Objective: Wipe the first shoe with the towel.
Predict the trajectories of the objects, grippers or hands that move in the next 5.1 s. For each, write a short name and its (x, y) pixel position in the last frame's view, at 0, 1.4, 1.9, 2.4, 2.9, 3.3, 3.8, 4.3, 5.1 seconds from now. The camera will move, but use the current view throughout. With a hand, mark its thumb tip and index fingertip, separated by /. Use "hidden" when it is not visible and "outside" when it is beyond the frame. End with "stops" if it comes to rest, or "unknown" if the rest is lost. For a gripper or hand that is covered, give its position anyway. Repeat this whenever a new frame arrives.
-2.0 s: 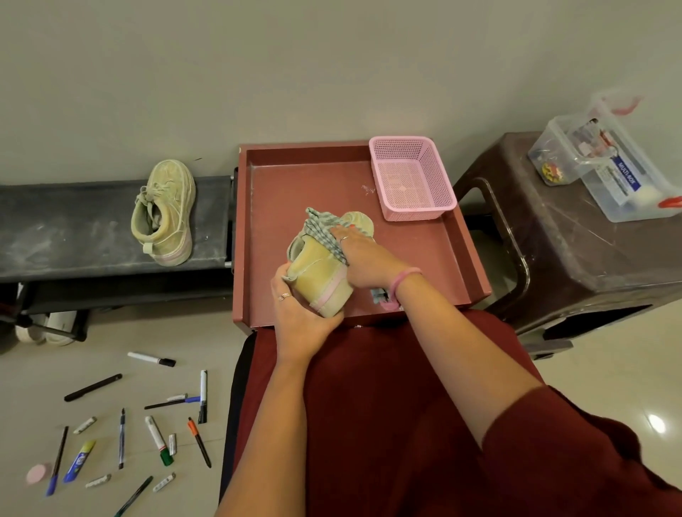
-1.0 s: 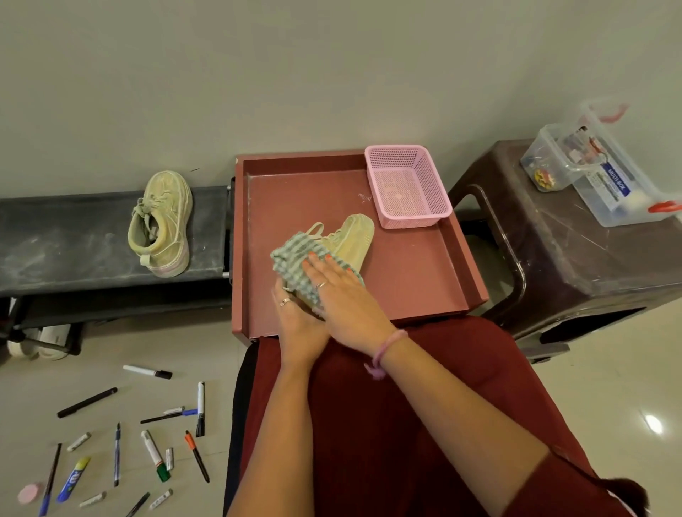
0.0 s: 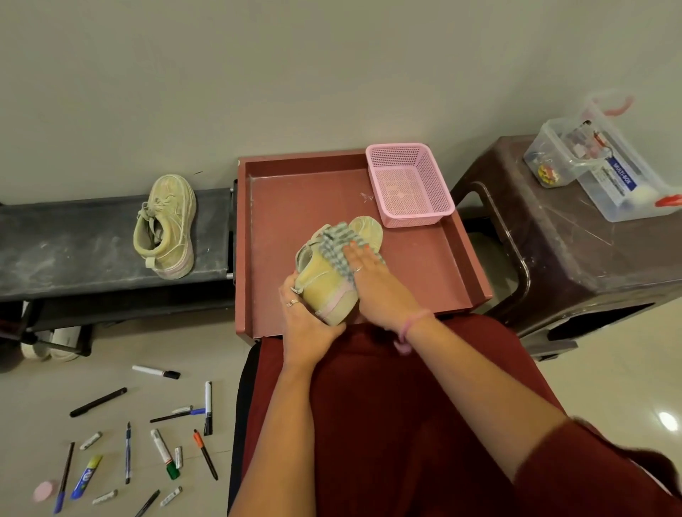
green checked towel: (344, 248) (356, 229) (361, 256) (327, 253) (351, 242) (355, 244) (366, 236) (350, 236) (374, 237)
left hand: (349, 324)/(307, 275) (345, 320)/(296, 268) (337, 315)/(291, 270) (341, 306)/(294, 268) (340, 311)/(294, 261) (340, 310)/(297, 260) (338, 316)/(303, 264) (335, 314)/(298, 265) (321, 315)/(303, 258)
right hand: (368, 279)/(350, 237) (373, 261)/(363, 220) (368, 301)/(357, 251) (333, 275)/(326, 239) (357, 267)/(346, 231) (363, 257)/(351, 226) (381, 266)/(371, 228) (372, 267)/(359, 232) (385, 273)/(383, 228)

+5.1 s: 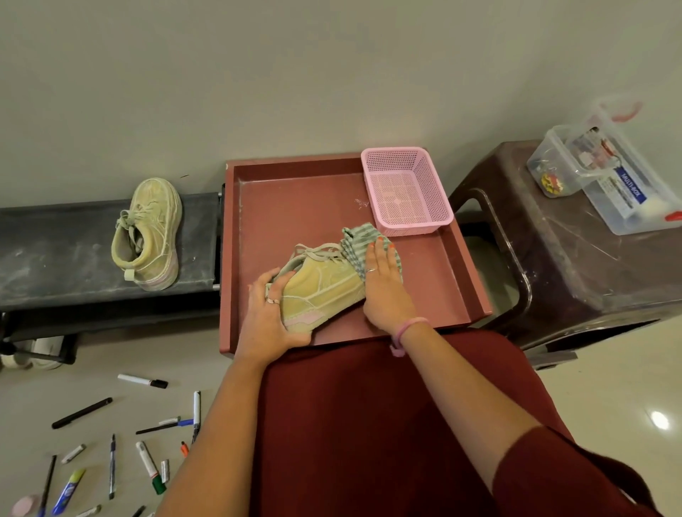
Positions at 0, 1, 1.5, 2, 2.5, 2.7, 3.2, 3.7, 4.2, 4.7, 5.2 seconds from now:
beige sneaker: (332, 284) (333, 287) (337, 296) (330, 284) (326, 280) stops
green checked towel: (369, 249) (372, 246) (383, 274) (369, 284) (406, 282) (356, 263) (365, 284) (365, 271) (360, 268) (364, 288) (358, 282)
left hand: (311, 333)/(293, 272) (316, 336)/(298, 274) (309, 338)/(305, 277) (309, 304)/(277, 240) (341, 284)/(318, 251) (330, 267)/(317, 245) (323, 265)/(314, 242) stops
right hand: (380, 288)/(379, 240) (384, 286)/(381, 240) (405, 304)/(376, 269) (379, 314)/(359, 280) (398, 262)/(395, 241) (361, 283)/(350, 266) (383, 295)/(372, 292) (365, 294)/(354, 285) (366, 291)/(354, 280) (382, 289)/(374, 285) (368, 294)/(360, 291)

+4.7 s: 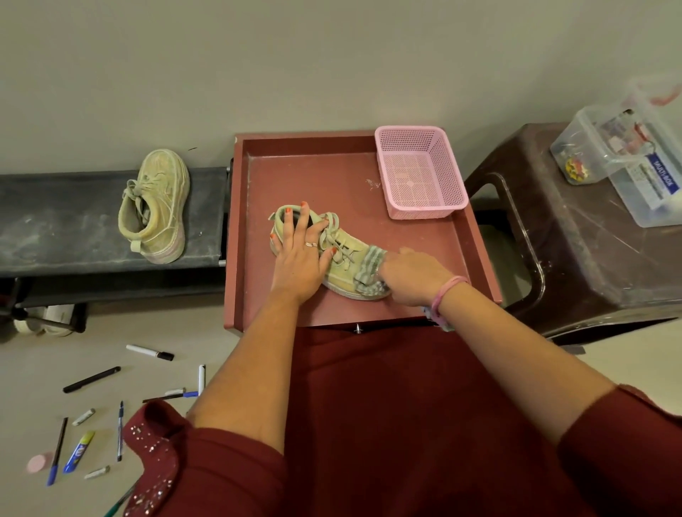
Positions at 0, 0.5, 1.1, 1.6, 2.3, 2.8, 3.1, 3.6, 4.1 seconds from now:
green checked towel: (372, 271) (366, 264) (371, 273) (363, 263) (361, 276) (414, 284) (444, 291) (413, 274) (399, 281)
left hand: (330, 247)/(324, 220) (330, 248)/(325, 220) (327, 250)/(324, 221) (326, 250)/(325, 221) (324, 250)/(324, 221) (323, 251)/(324, 221) (317, 258)/(316, 222) (350, 290)/(346, 284) (332, 272)/(335, 289)
right hand: (390, 272)/(383, 268) (376, 276)/(367, 274) (377, 294)/(358, 284) (376, 302)/(350, 263) (361, 313)/(345, 295) (431, 294)/(399, 271) (457, 286)/(449, 247) (414, 270)/(424, 252) (411, 261)/(404, 258)

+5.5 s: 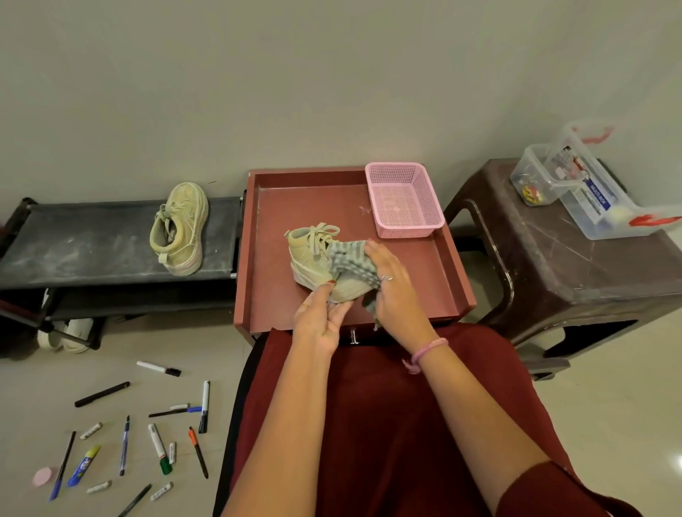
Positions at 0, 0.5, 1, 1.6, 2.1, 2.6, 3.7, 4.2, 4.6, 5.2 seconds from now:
beige sneaker: (328, 267) (329, 264) (345, 268) (328, 271) (334, 272) (335, 264) (327, 265) (332, 267) (333, 267) (323, 271)
green checked towel: (355, 265) (343, 271) (331, 267) (315, 267) (322, 269) (310, 291) (316, 261) (318, 262) (311, 269) (339, 270)
left hand: (336, 286)/(338, 284) (330, 290)/(337, 288) (322, 294)/(345, 297) (328, 296)/(327, 291) (329, 303)/(315, 291) (335, 310)/(319, 291) (312, 289)/(297, 290) (321, 292)/(293, 288) (319, 295)/(293, 292) (313, 290)/(297, 293)
right hand: (381, 289)/(368, 248) (380, 299)/(357, 254) (366, 300)/(335, 258) (348, 297)/(316, 257) (356, 293)/(323, 259) (340, 298)/(299, 281) (329, 284)/(318, 247) (329, 276)/(317, 249) (334, 287)/(312, 252) (359, 295)/(345, 254)

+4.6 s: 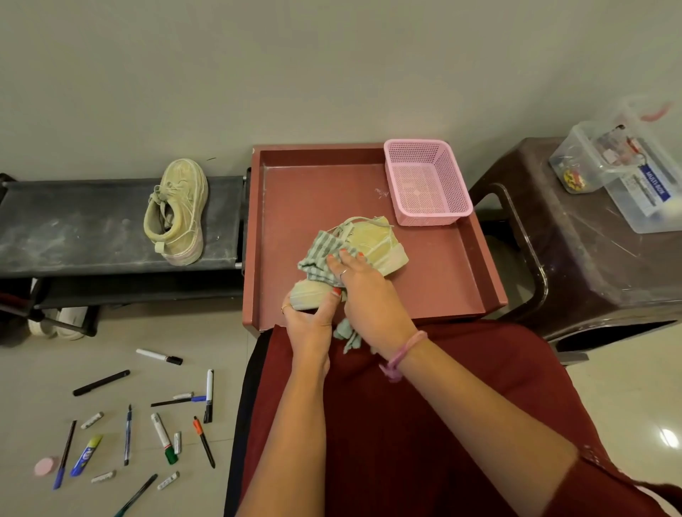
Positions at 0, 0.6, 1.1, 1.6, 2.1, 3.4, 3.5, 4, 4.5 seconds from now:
green checked towel: (329, 264) (359, 265) (367, 258) (349, 293) (345, 268) (373, 220) (368, 220) (338, 250) (331, 274)
left hand: (337, 292)/(307, 287) (331, 288)/(311, 288) (335, 286)/(314, 286) (334, 286)/(319, 285) (343, 291)/(323, 287) (350, 298)/(320, 282) (348, 297)/(319, 283) (343, 292)/(315, 288) (341, 293)/(317, 286)
right hand: (355, 285)/(330, 245) (381, 293)/(366, 247) (385, 292)/(375, 251) (378, 308)/(358, 269) (375, 287)/(358, 246) (401, 225)/(389, 199) (388, 227)/(373, 204) (364, 279)/(347, 236) (359, 298)/(334, 257)

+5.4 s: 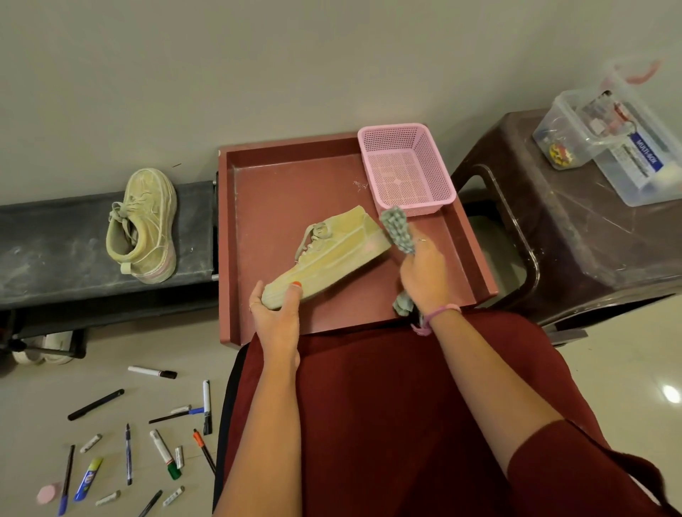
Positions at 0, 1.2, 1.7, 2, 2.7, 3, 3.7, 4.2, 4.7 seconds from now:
beige sneaker: (329, 256) (337, 254) (339, 266) (340, 261) (330, 274) (341, 269) (344, 263) (348, 261) (338, 261)
green checked towel: (399, 237) (389, 215) (373, 236) (381, 227) (366, 255) (383, 251) (392, 260) (336, 277) (397, 245)
left hand: (296, 286)/(265, 282) (310, 281)/(297, 261) (321, 288)/(308, 265) (320, 290)/(307, 267) (325, 291)/(311, 272) (327, 293)/(314, 271) (323, 287)/(313, 268) (316, 290)/(308, 280) (317, 284)/(306, 265)
right hand: (416, 258)/(409, 225) (407, 235)/(398, 211) (381, 261)/(376, 226) (397, 250)/(381, 233) (342, 269)/(340, 233) (389, 272)/(381, 236) (393, 272)/(392, 246) (345, 326)/(340, 273) (408, 273)/(402, 229)

